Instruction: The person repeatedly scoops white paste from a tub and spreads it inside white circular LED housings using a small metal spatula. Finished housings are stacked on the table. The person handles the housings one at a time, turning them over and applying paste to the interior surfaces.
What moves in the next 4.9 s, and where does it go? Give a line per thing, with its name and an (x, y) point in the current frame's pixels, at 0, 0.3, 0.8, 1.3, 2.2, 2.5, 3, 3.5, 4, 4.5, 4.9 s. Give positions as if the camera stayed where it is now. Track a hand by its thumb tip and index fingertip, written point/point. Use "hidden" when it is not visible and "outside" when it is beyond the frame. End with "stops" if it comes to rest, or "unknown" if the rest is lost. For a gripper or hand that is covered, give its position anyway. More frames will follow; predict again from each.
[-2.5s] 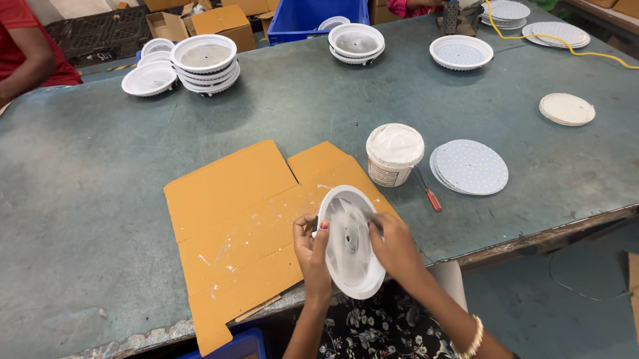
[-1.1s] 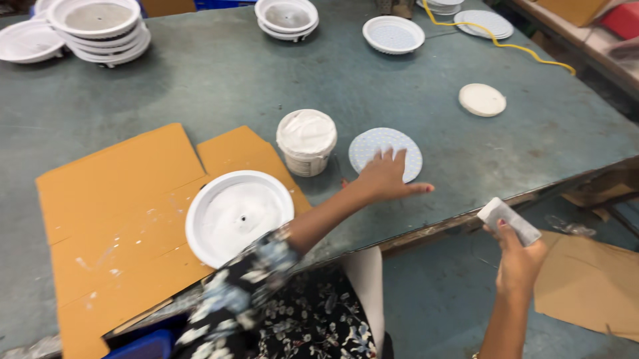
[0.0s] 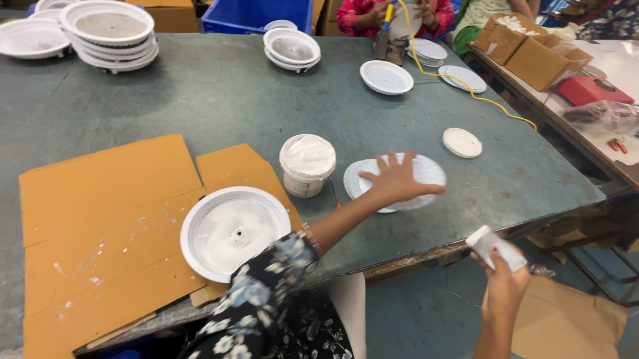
small metal spatula: (496, 248) (385, 152) (309, 152) (304, 148) (276, 196) (251, 227) (276, 222) (276, 226) (291, 221) (302, 250) (306, 251)
round LED plate: (404, 181) (327, 232) (255, 244) (231, 229) (252, 224) (256, 229) (268, 242) (272, 245) (270, 247) (263, 248) (256, 235)
left hand: (441, 193)/(412, 154) (303, 203)/(346, 202) (213, 222)/(270, 210) (185, 216)/(242, 192) (214, 217)/(254, 194) (222, 220)/(259, 203) (241, 226)/(284, 223) (250, 226)/(292, 227) (240, 222)/(286, 216) (230, 223)/(277, 216) (247, 229)/(265, 204)
right hand: (494, 249)/(497, 242) (385, 157)/(391, 149) (310, 160)/(303, 150) (302, 154)/(300, 135) (281, 210)/(275, 186) (267, 249)/(250, 222) (278, 230)/(264, 214) (278, 233)/(266, 218) (294, 226)/(280, 214) (305, 253)/(291, 239) (296, 253)/(301, 249)

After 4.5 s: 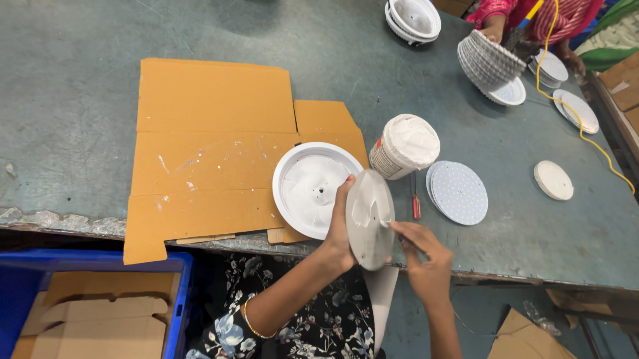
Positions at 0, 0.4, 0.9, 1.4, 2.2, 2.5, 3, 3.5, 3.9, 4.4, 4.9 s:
small metal spatula: (401, 234) (397, 235) (417, 210) (393, 245) (417, 215) (396, 228) (384, 243) (411, 231) (395, 227) (445, 219) (443, 226)
white round LED housing: (316, 190) (316, 190) (316, 190) (316, 190) (316, 190) (316, 190) (316, 190) (316, 190) (316, 190) (332, 194) (323, 189)
round LED plate: (369, 219) (379, 207) (376, 212) (367, 208) (378, 216) (376, 214) (374, 212) (371, 200) (372, 191) (337, 189) (321, 189)
left hand: (344, 183)/(381, 192) (373, 198)/(382, 177) (362, 197)/(376, 179) (342, 188)/(367, 181) (353, 195)/(384, 198) (354, 191)/(382, 194) (346, 175)/(382, 184) (346, 171)/(379, 170) (364, 186)/(365, 156) (356, 225)/(356, 178) (283, 171)/(275, 167)
right hand: (402, 237)/(396, 221) (388, 234)/(391, 231) (408, 212)/(411, 206) (391, 243)/(385, 224) (404, 213)/(402, 198) (388, 230)/(385, 212) (385, 241)/(369, 220) (404, 232)/(400, 217) (389, 226)/(387, 221) (446, 219)/(448, 215) (444, 225)/(447, 221)

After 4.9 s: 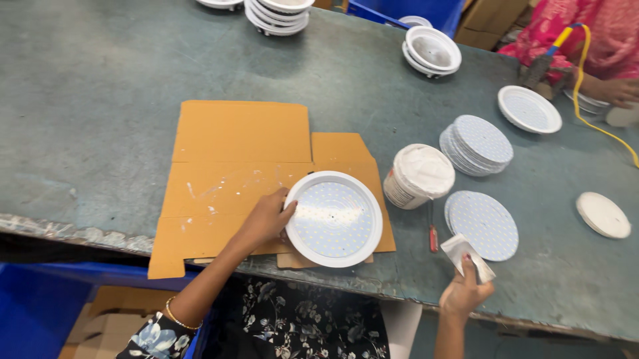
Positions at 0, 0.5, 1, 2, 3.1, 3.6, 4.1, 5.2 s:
small metal spatula: (467, 258) (462, 252) (447, 243) hidden (477, 270) (469, 289) (460, 171) (429, 152)
white round LED housing: (332, 218) (112, 142) (36, 65) hidden hidden hidden hidden hidden
round LED plate: (332, 218) (114, 140) (34, 62) hidden hidden hidden hidden hidden
white round LED housing: (284, 3) (284, 3) (284, 3) hidden (299, 49) (296, 67) (314, 174) (322, 218)
stack of white LED housings: (278, 19) (278, 19) (278, 19) (295, 19) (292, 52) (243, 52) stops
left hand: (297, 201)/(291, 197) (73, 167)/(77, 174) (138, 57)/(123, 47) (277, 43)/(277, 24) (283, 108)/(280, 89) (294, 83)/(276, 82) (275, 151)/(275, 158) (294, 191)/(295, 198)
right hand: (468, 256)/(471, 253) (461, 251)/(465, 249) (461, 208)/(466, 206) (439, 66)/(443, 64) (490, 260)/(494, 259) (472, 289)/(476, 285) (455, 170)/(455, 164) (422, 156)/(433, 139)

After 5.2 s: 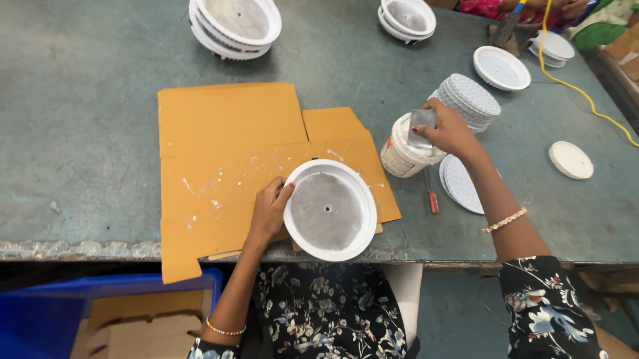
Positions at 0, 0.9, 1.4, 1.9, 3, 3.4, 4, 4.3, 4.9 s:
small metal spatula: (421, 128) (406, 146) (335, 191) (370, 199) (345, 211) (361, 229) (376, 256) (387, 256) (367, 258)
white round LED housing: (329, 209) (330, 207) (327, 205) (331, 210) (348, 214) (348, 211) (361, 217) (361, 218) (349, 227)
left hand: (292, 184)/(292, 190) (285, 179)/(285, 193) (287, 178)/(285, 194) (300, 179)/(292, 198) (332, 181)/(330, 194) (329, 176)/(326, 194) (354, 206)/(343, 180) (358, 218)/(342, 184) (334, 214)/(326, 186)
right hand: (415, 132)/(424, 114) (407, 150)/(401, 139) (347, 215)/(332, 192) (366, 199)/(367, 192) (351, 237)/(334, 218) (389, 247)/(358, 226) (371, 255)/(367, 243) (375, 254)/(372, 249) (367, 264)/(356, 249)

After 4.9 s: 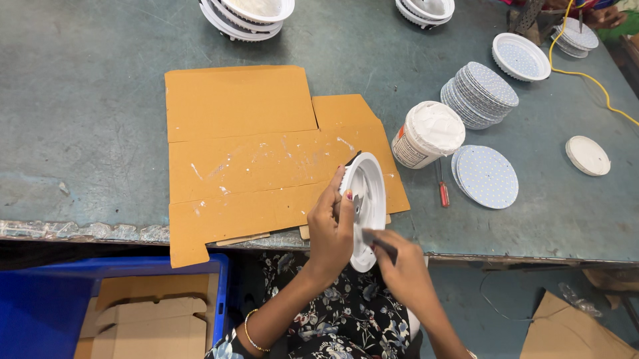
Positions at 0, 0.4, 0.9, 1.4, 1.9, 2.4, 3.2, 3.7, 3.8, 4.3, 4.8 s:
small metal spatula: (378, 243) (371, 190) (389, 188) (384, 194) (355, 242) (363, 232) (393, 203) (383, 226) (383, 209) (455, 197) (590, 230)
white round LED housing: (362, 210) (362, 210) (369, 213) (363, 214) (362, 205) (363, 202) (364, 205) (361, 205) (359, 204) (356, 184) (366, 191)
left hand: (349, 197)/(341, 169) (353, 196)/(342, 166) (357, 210)/(346, 175) (348, 203)/(341, 171) (335, 176)/(344, 178) (336, 172)/(348, 169) (340, 175)/(346, 179) (347, 180)/(344, 176) (342, 176)/(342, 191) (323, 138)/(314, 130) (524, 207)/(517, 144)
right hand: (378, 248)/(367, 234) (376, 196)/(372, 181) (384, 185)/(380, 188) (376, 195)/(378, 183) (369, 249)/(345, 228) (365, 235)/(354, 216) (390, 205)/(383, 191) (383, 228)/(377, 217) (380, 215)/(376, 207) (466, 201)/(463, 194) (602, 233)/(600, 230)

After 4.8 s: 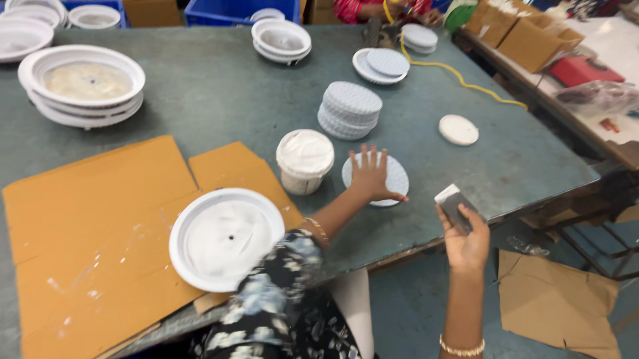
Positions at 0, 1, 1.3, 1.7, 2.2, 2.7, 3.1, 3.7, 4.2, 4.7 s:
small metal spatula: (456, 207) (315, 138) (306, 156) (307, 144) (301, 147) (283, 158) (213, 228) (268, 215) (273, 206) (279, 240)
round LED plate: (376, 177) (361, 213) (274, 268) (169, 247) (185, 231) (207, 228) (224, 224) (244, 240) (257, 237) (263, 242)
left hand: (407, 202)/(383, 148) (406, 237)/(372, 184) (297, 288)/(284, 230) (118, 234)/(182, 201) (134, 225)/(185, 193) (161, 222)/(212, 191) (183, 222)/(223, 202) (217, 229)/(255, 216) (232, 231)/(258, 219) (222, 223)/(260, 208)
right hand: (465, 208)/(464, 204) (318, 144)/(313, 134) (309, 161)/(307, 154) (304, 151)/(303, 138) (296, 149)/(302, 134) (286, 162)/(280, 151) (231, 246)/(210, 215) (261, 219)/(247, 203) (270, 208)/(258, 190) (282, 250)/(270, 232)

